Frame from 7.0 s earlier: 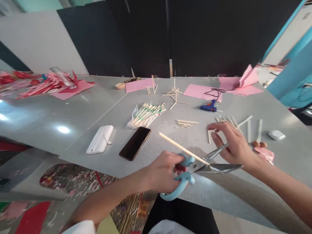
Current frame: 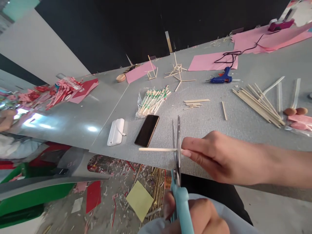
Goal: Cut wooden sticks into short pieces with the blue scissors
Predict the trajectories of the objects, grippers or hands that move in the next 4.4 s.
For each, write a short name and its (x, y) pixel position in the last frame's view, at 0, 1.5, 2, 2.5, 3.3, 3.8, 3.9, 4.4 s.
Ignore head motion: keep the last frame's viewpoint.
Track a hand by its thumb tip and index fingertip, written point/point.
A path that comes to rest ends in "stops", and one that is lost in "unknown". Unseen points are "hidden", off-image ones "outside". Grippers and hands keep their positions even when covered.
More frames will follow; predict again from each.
blue-handled scissors: (178, 179) hidden (199, 168) (198, 162) (197, 134) stops
long wooden stick: (179, 150) (191, 150) (193, 148) (238, 117) (242, 136) (228, 162) (226, 166) (226, 170)
right hand: (185, 156)/(194, 165) (190, 155)/(208, 165) (190, 153)/(204, 162) (236, 119)/(256, 133) (247, 136)/(241, 133) (233, 161)/(225, 163) (231, 166)/(228, 172) (229, 170)/(236, 183)

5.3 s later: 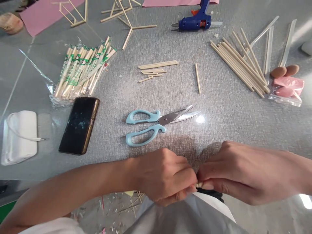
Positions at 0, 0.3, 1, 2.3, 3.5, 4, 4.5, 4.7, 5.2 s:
long wooden stick: (199, 185) (206, 193) (227, 153) (229, 141) (202, 152) (205, 159) (223, 162) (215, 163) (217, 170)
short wooden stick piece: hidden hidden hidden (172, 150) (170, 152) (172, 159) (179, 156) (186, 158) (188, 159)
left hand: (193, 186)/(186, 193) (191, 194)/(184, 204) unknown
right hand: (202, 187)/(210, 198) (205, 199)/(219, 212) (204, 173)/(213, 171) (206, 148)/(199, 145) (202, 155)/(198, 160) (206, 158)/(200, 165) (208, 157)/(194, 156) (206, 157)/(190, 159) (210, 159)/(193, 164)

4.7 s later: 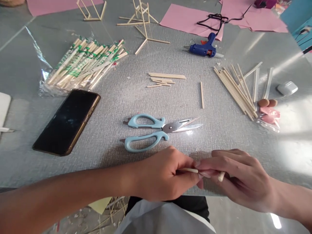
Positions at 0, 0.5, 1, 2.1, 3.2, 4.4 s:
long wooden stick: (221, 175) (221, 184) hidden (231, 156) hidden (256, 100)
short wooden stick piece: (188, 170) (190, 171) hidden (177, 145) hidden hidden
left hand: (200, 178)/(201, 193) (194, 178)/(198, 193) (200, 171)/(183, 190) (187, 142)/(196, 138) (193, 141)/(185, 185) (195, 143)/(195, 164)
right hand: (210, 169)/(197, 170) (212, 172)/(198, 175) (213, 141)/(208, 127) (223, 129)/(211, 110) (187, 143)/(173, 139) (283, 83)/(268, 88)

